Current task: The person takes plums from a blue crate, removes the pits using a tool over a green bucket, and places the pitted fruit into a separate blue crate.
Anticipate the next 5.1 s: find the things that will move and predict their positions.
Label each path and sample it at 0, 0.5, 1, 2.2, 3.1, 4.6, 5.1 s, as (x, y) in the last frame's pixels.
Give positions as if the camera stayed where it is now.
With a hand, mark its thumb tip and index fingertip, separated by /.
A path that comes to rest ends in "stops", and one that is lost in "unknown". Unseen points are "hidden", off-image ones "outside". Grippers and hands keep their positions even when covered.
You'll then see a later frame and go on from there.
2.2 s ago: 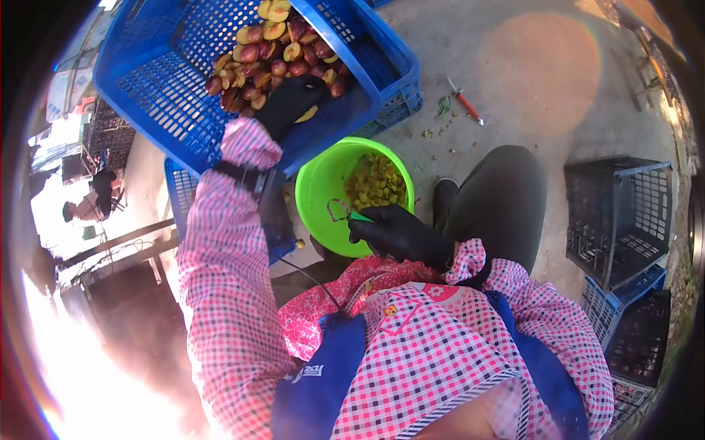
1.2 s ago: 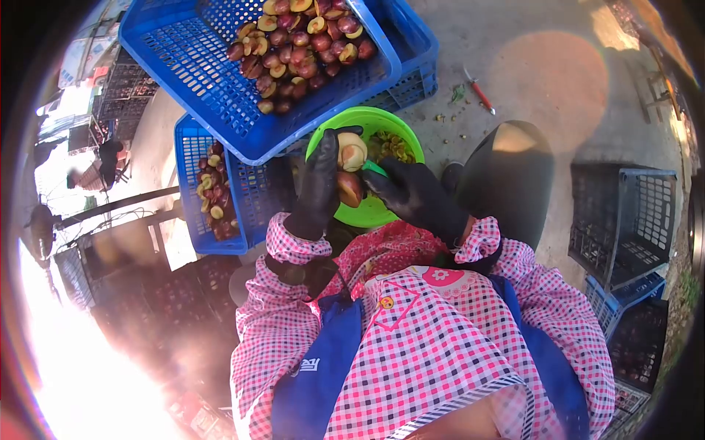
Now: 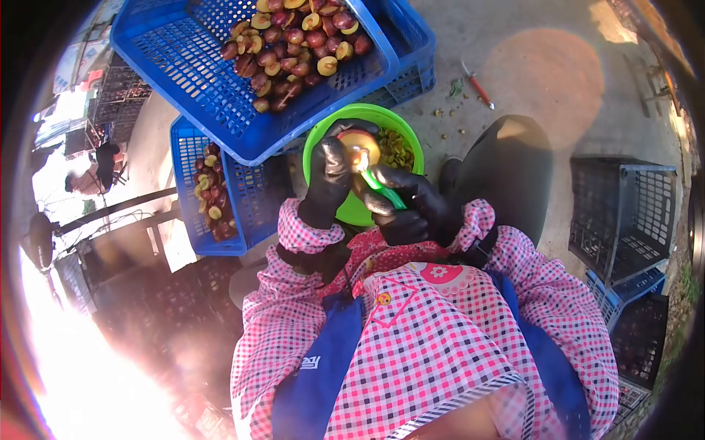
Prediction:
green-handled pitting tool: (372, 180) (354, 182) (375, 157) (369, 160) (364, 167) (362, 167) (370, 181)
plum half: hidden hidden (328, 60) (355, 146) hidden hidden hidden
pair of plum halves: hidden hidden hidden hidden (318, 74) (348, 163) (353, 158)
left hand: (325, 142)/(364, 133) (210, 115)/(195, 106) (326, 53)/(328, 51) (319, 128)/(358, 123) (335, 59)/(335, 56) (316, 142)/(354, 142) (323, 152)/(357, 134)
right hand: (377, 173)/(380, 213) (355, 196)/(368, 201) (368, 167)/(371, 167) (367, 183)/(359, 166) (363, 176)/(370, 187) (362, 177)/(371, 188) (376, 169)/(386, 210)

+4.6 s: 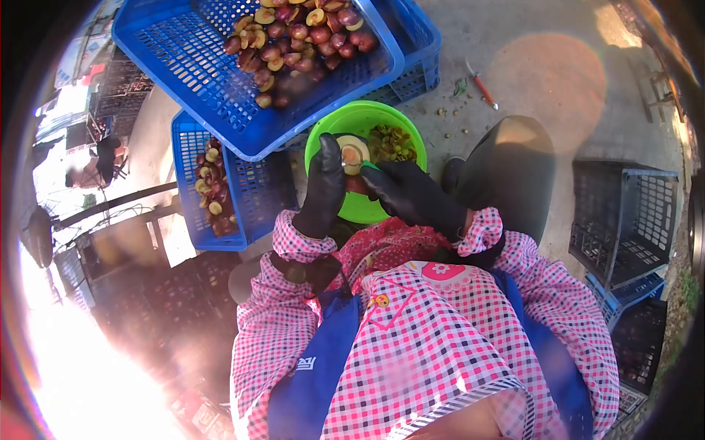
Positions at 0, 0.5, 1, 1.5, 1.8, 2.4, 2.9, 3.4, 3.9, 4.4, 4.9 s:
green-handled pitting tool: (366, 165) (373, 180) (368, 154) (366, 160) (369, 152) (390, 129) (389, 146) (364, 160) (365, 186) (363, 189) (366, 195)
pair of plum halves: (351, 161) (357, 155) (287, 173) (269, 187) hidden hidden hidden hidden hidden hidden hidden
plum half: hidden hidden hidden hidden hidden hidden (281, 110) (333, 177) (341, 185) (345, 180) (352, 187)
left hand: (319, 139)/(357, 140) (326, 150)/(361, 131) (268, 147)/(295, 159) (258, 179)/(256, 176) (229, 26)/(217, 19) outside (297, 99)/(293, 96) (302, 166)/(333, 152) (349, 174)/(320, 152) (328, 165)/(322, 143) (341, 167)/(346, 143)
right hand: (365, 175)/(374, 187) (380, 168)/(389, 210) (353, 178)/(361, 174) (360, 178)/(374, 157) (357, 173)/(368, 142) (374, 142)/(382, 128) (377, 164)/(385, 152) (368, 175)/(360, 183) (367, 202)/(376, 190) (365, 204)/(370, 193) (364, 202)/(376, 219)

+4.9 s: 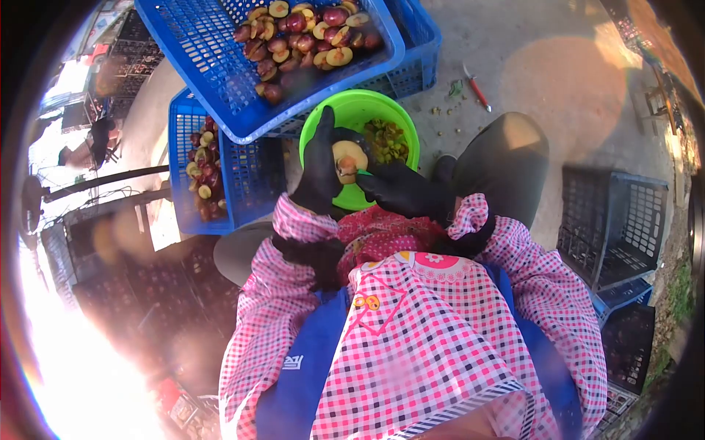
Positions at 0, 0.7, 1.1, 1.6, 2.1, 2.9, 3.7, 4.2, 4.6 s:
green-handled pitting tool: (360, 173) (358, 173) (380, 138) (392, 113) (372, 142) (376, 158) (387, 125) (388, 126) (375, 150)
plum half: (348, 161) (255, 151) hidden hidden hidden hidden hidden hidden hidden
plum half: hidden hidden hidden (350, 51) (344, 133) (364, 128) hidden hidden hidden
pair of plum halves: hidden hidden hidden hidden hidden hidden hidden (332, 61) (354, 146)
left hand: (340, 139)/(345, 120) (230, 129)/(254, 125) (322, 46)/(317, 42) (350, 53)/(349, 42) (335, 123)/(347, 117) (331, 102)/(365, 108) (330, 30)/(327, 21) (322, 51)/(335, 47) (335, 123)/(361, 123)
right hand: (359, 177)/(369, 198) (366, 179)/(372, 186) (370, 151)/(376, 150) (383, 128)/(386, 123) (366, 158)/(380, 152) (378, 146)/(373, 180) (381, 134)/(375, 154) (384, 141)/(386, 133) (368, 167)/(376, 159)

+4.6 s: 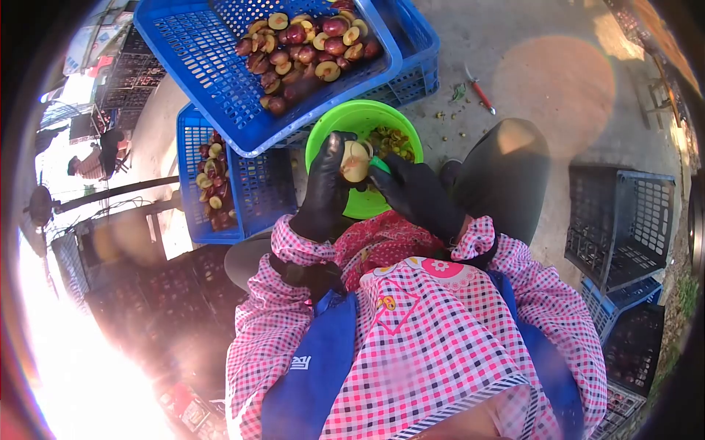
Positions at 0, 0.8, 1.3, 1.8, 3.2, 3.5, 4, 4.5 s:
green-handled pitting tool: (376, 163) (373, 177) (355, 165) (368, 171) (362, 174) (361, 174) (362, 189) (359, 172)
pair of plum halves: (355, 159) (367, 147) (319, 176) hidden hidden hidden hidden hidden
plum half: hidden hidden hidden hidden (344, 160) (349, 160) (356, 151) hidden
left hand: (335, 138)/(361, 136) (333, 126)/(370, 125) (290, 155)/(325, 160) (205, 175)/(189, 166) (334, 145)/(345, 137) (323, 140)/(356, 143) (331, 128)/(359, 140) (280, 92)/(276, 87)
right hand: (370, 180)/(378, 170) (379, 165)/(381, 207) (342, 191)/(348, 160) (359, 184)/(368, 163) (360, 189)/(369, 177) (357, 194)/(361, 178) (367, 182)/(372, 218) (353, 186)/(362, 192)

